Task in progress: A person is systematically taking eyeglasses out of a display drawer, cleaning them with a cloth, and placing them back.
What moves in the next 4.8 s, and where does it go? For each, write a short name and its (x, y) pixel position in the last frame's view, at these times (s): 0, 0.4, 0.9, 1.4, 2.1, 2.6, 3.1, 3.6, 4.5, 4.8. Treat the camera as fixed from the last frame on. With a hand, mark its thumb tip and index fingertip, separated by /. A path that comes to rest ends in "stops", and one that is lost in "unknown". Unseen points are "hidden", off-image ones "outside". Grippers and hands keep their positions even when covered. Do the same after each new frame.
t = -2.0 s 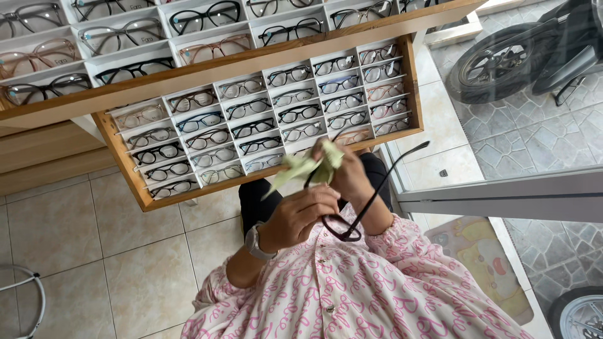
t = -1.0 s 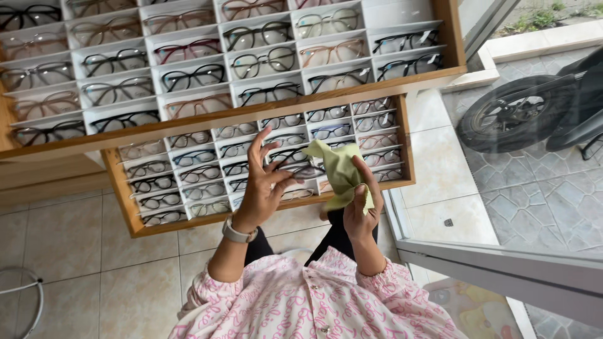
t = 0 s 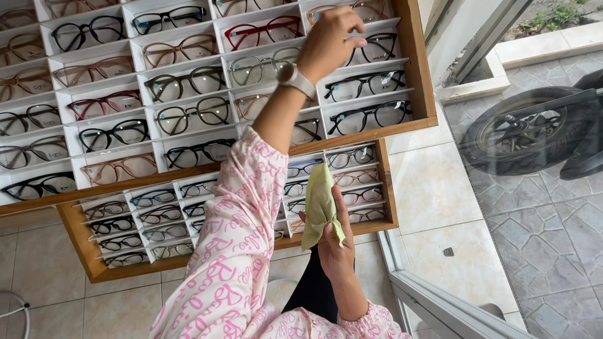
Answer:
light green cleaning cloth: (319, 205) (309, 208) (300, 212) (319, 224) (251, 269) (242, 298) outside outside outside outside
translucent pink eyeglasses: (351, 10) (351, 10) (351, 10) (361, 10) (217, 248) (158, 311) outside outside outside outside
left hand: (371, 46)/(368, 37) (348, 62)/(346, 73) (357, 73)/(347, 72) (341, 9)/(351, 7) (201, 300)/(197, 301) outside outside outside outside/(99, 336) outside
right hand: (331, 230)/(336, 193) (323, 229)/(323, 198) (311, 229)/(311, 199) (334, 243)/(331, 198) (243, 271)/(250, 254) (253, 294)/(253, 287) outside/(187, 333) outside/(223, 320) outside outside

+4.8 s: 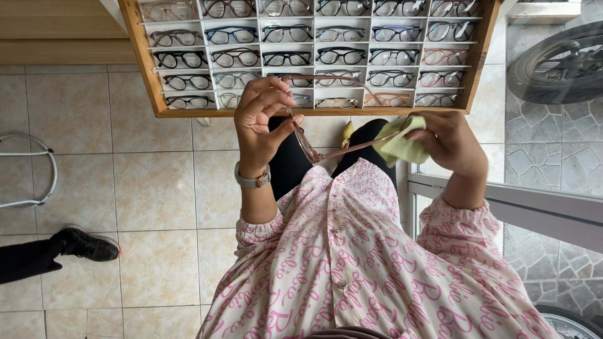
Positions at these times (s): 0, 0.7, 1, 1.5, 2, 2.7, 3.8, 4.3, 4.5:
light green cleaning cloth: (400, 141) (389, 78) (471, 56) (350, 120) (352, 114) (380, 129) (338, 142) (341, 122) (350, 119)
translucent pink eyeglasses: (301, 134) (346, 133) (320, 102) (358, 102) (364, 99) (325, 106) (324, 103) (304, 102) (296, 95)
left hand: (303, 121)/(295, 108) (354, 144)/(342, 136) (321, 118)/(326, 123) (357, 149)/(364, 132) (348, 143)/(349, 150) (323, 130)/(345, 119) (326, 123)/(334, 104) (309, 128)/(329, 109) (283, 122)/(304, 116)
right hand: (407, 141)/(407, 143) (407, 80)/(433, 66) (505, 68)/(488, 47) (349, 134)/(411, 68) (357, 131)/(393, 83) (398, 112)/(388, 75) (335, 136)/(353, 136) (356, 126)/(370, 126) (366, 125)/(372, 114)

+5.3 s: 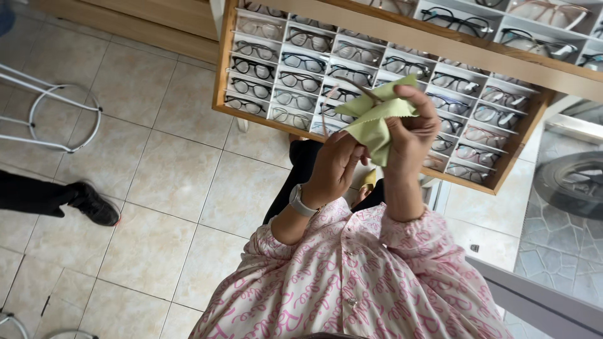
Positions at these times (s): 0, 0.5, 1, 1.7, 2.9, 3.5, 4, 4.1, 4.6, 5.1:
light green cleaning cloth: (379, 118) (386, 133) (400, 156) (389, 156) (371, 175) (374, 173) (397, 137) (396, 146) (408, 174) (426, 178)
translucent pink eyeglasses: (366, 102) (383, 119) (371, 133) (395, 140) (354, 125) (333, 124) (367, 127) (385, 142) (389, 167) (400, 156)
left hand: (361, 153)/(368, 164) (368, 168)/(368, 183) (356, 159)/(376, 160) (368, 167)/(374, 175) (354, 148)/(362, 145) (322, 135)/(337, 121) (374, 157)/(393, 147) (376, 171)/(405, 159) (389, 208)/(383, 192) (403, 166)/(409, 162)
right hand: (384, 114)/(404, 93) (388, 142)/(406, 130) (407, 163)/(429, 128) (403, 152)/(432, 114) (390, 170)/(400, 144) (388, 180)/(380, 164) (381, 164)/(390, 132) (371, 171)/(411, 123) (419, 169)/(407, 141) (434, 188)/(413, 163)

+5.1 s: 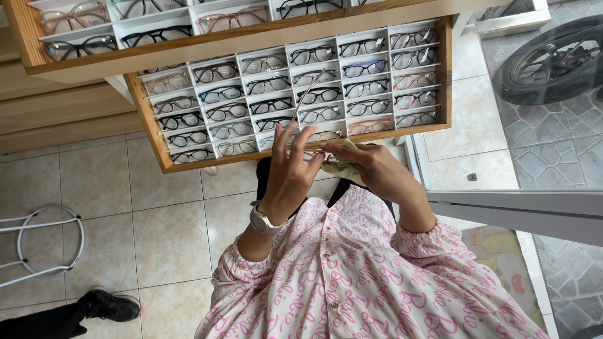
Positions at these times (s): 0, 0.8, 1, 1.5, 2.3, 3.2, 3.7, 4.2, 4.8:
light green cleaning cloth: (344, 162) (391, 136) (375, 127) (350, 139) (343, 144) (337, 152) (343, 144) (370, 109) (380, 115)
translucent pink eyeglasses: (313, 153) (318, 135) (326, 154) (346, 141) (331, 136) (326, 147) (301, 87) outside outside
left hand: (321, 159)/(322, 155) (315, 156)/(309, 152) (329, 169)/(314, 158) (339, 155)/(341, 171) (323, 147)/(333, 148) (320, 154)/(328, 166) (297, 101)/(297, 95) outside outside
right hand: (356, 166)/(325, 155) (436, 130)/(404, 109) (414, 126)/(395, 94) (349, 147)/(348, 124) (340, 150)/(333, 122) (337, 155)/(326, 137) (365, 124)/(347, 107) (394, 86)/(374, 72) (399, 91)/(382, 84)

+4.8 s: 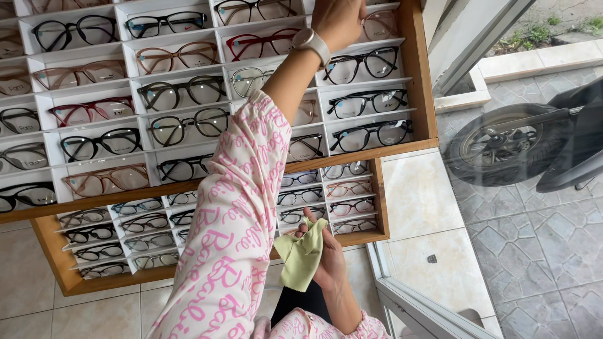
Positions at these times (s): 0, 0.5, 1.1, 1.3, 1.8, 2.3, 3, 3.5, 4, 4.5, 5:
light green cleaning cloth: (301, 254) (314, 247) (267, 313) outside outside outside (193, 338) outside (199, 303) (201, 318) (246, 293)
black-framed eyeglasses: hidden hidden (234, 311) outside outside outside outside outside outside outside outside
right hand: (321, 229)/(306, 215) (346, 232)/(313, 216) (263, 320)/(266, 289) outside/(250, 333) outside outside outside outside (256, 333)/(218, 314) (218, 332)/(211, 327) (276, 319)/(261, 295)

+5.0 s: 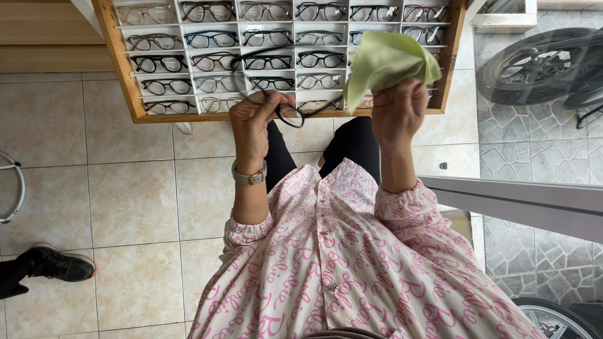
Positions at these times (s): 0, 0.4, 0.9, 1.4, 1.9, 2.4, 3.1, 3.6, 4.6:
light green cleaning cloth: (388, 64) (377, 62) (324, 75) (391, 61) (313, 91) (352, 115) (315, 91) (322, 106) (356, 110)
black-framed eyeglasses: (271, 99) (254, 98) (295, 108) (305, 114) (305, 115) (276, 114) (305, 107) (312, 129) (332, 133)
left hand: (277, 99)/(287, 106) (256, 100)/(272, 100) (298, 109)/(304, 106) (316, 118)/(315, 117) (303, 120)/(307, 121) (270, 119)/(274, 116) (314, 125)/(308, 129) (311, 141)/(319, 141) (323, 152)/(332, 167)
right hand: (417, 85)/(402, 67) (423, 98)/(395, 77) (338, 103)/(347, 86) (409, 73)/(405, 63) (335, 112)/(330, 105) (357, 103)/(359, 115) (327, 119)/(347, 91) (319, 128)/(348, 63) (347, 121)/(359, 84)

